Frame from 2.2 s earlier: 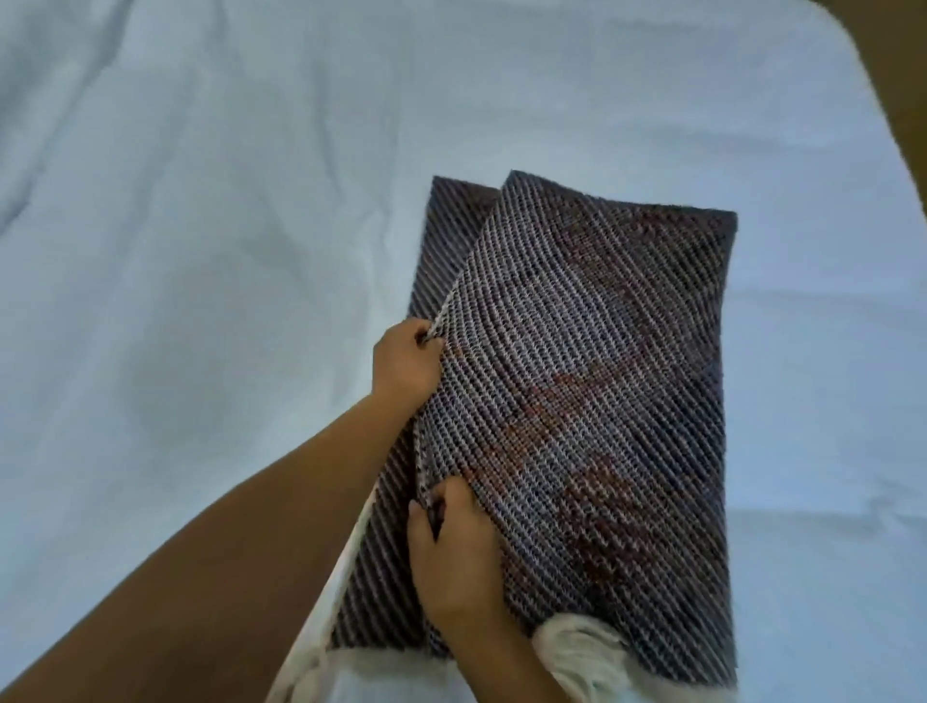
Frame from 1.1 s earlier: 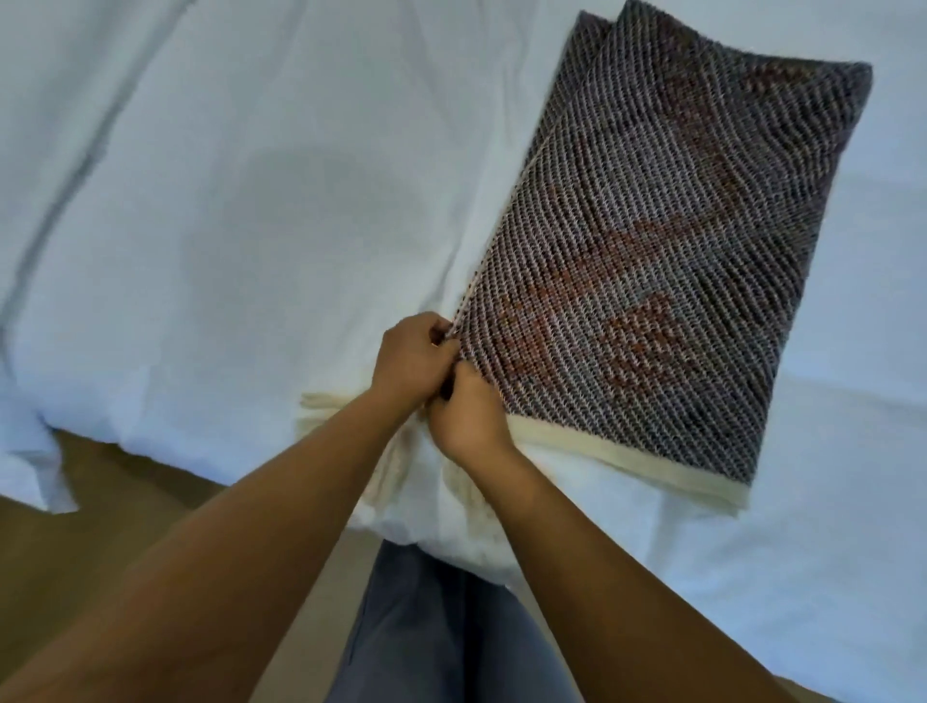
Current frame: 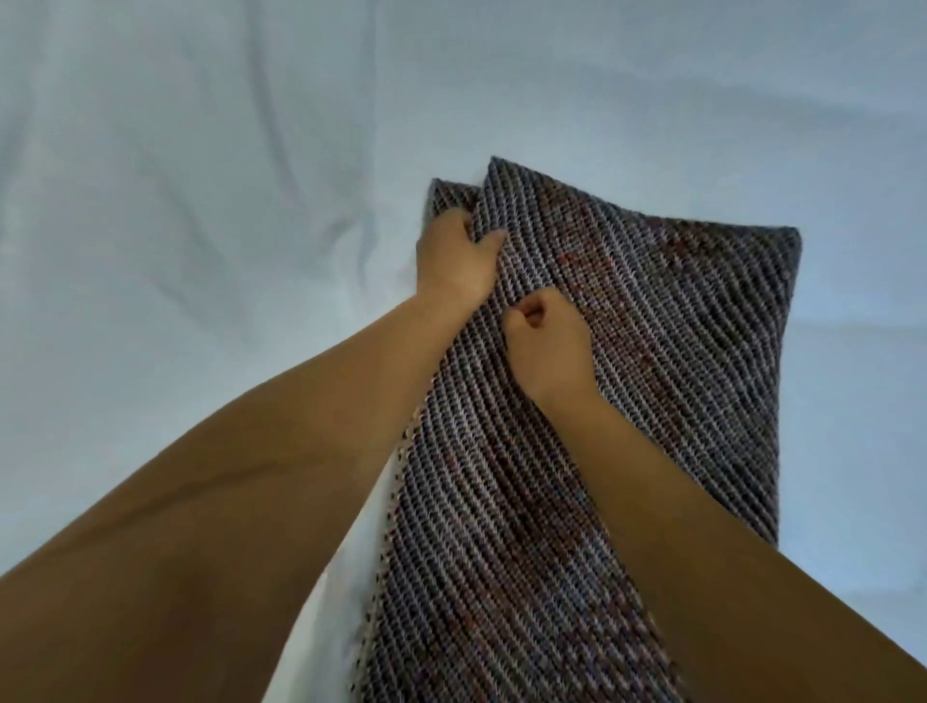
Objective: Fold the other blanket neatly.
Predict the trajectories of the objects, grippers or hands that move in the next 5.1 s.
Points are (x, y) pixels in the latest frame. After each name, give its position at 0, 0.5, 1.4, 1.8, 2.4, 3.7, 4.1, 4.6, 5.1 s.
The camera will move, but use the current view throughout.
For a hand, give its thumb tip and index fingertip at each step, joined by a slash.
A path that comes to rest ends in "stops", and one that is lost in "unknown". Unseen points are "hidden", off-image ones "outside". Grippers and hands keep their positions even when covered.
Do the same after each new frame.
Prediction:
woven patterned blanket with tassels: (594, 493) (579, 470) (582, 432) (588, 432) (596, 474) (579, 473) (568, 445) (569, 451) (650, 613)
left hand: (497, 223)/(480, 228) (468, 224)/(427, 218) (450, 150)/(416, 165) (571, 317)/(549, 258) (515, 467)/(473, 405) (584, 334)/(551, 264) (571, 254)/(526, 176) (506, 269)/(484, 238) (477, 434)/(479, 441)
right hand: (509, 304)/(509, 314) (529, 251)/(529, 258) (663, 221)/(725, 234) (593, 316)/(615, 267) (549, 482)/(581, 417) (646, 372)/(659, 313) (643, 246)/(668, 198) (671, 270)/(694, 254) (876, 459)/(905, 424)

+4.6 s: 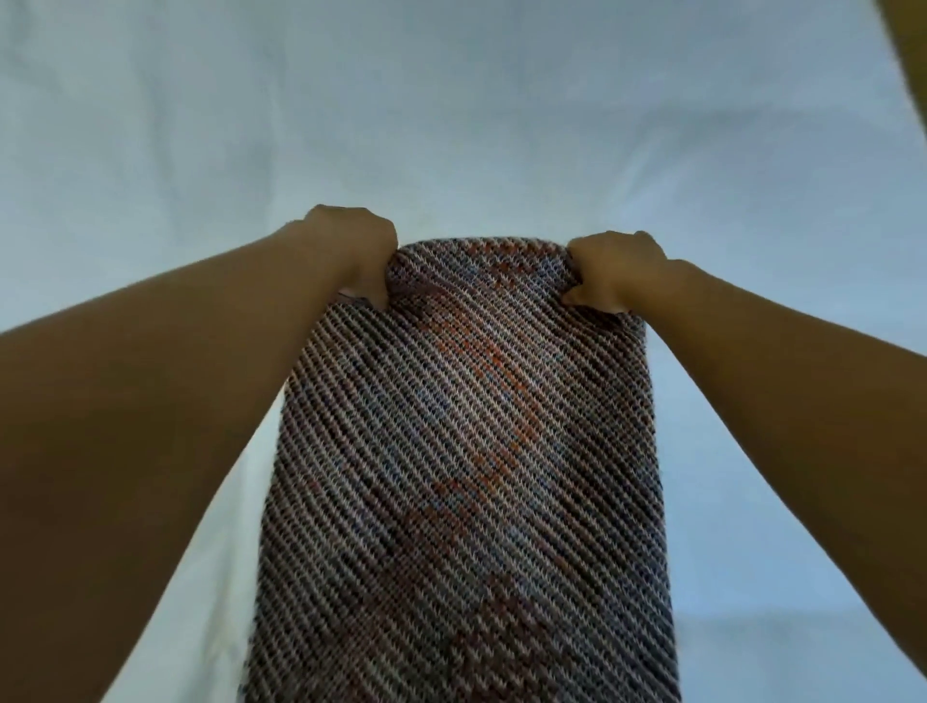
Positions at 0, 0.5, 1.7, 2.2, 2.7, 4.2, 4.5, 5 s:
woven patterned blanket with tassels: (466, 478) (469, 644) outside (478, 671) (482, 682) (460, 666) (459, 661) outside
left hand: (389, 304)/(365, 277) (254, 468)/(238, 475) outside/(469, 644) (566, 645)/(518, 523) (423, 587)/(298, 536) (401, 686)/(307, 611) outside/(281, 651) outside
right hand: (560, 290)/(581, 272) (695, 471)/(709, 432) (656, 610)/(620, 602) (600, 478)/(594, 476) (581, 536)/(598, 489) (537, 640)/(569, 557) (583, 644)/(649, 599) outside

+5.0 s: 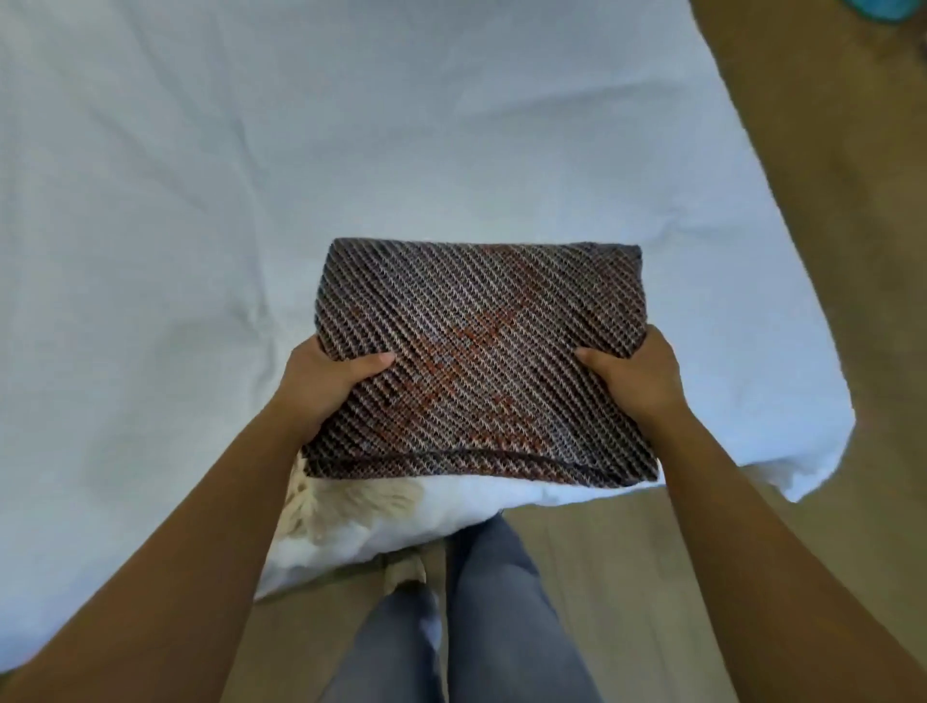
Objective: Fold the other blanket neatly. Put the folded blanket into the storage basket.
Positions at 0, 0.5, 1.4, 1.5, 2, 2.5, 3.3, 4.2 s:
woven patterned blanket with tassels: (482, 359) outside hidden hidden hidden outside outside outside
left hand: (396, 354)/(366, 331) outside unknown
right hand: (574, 343)/(616, 324) outside unknown

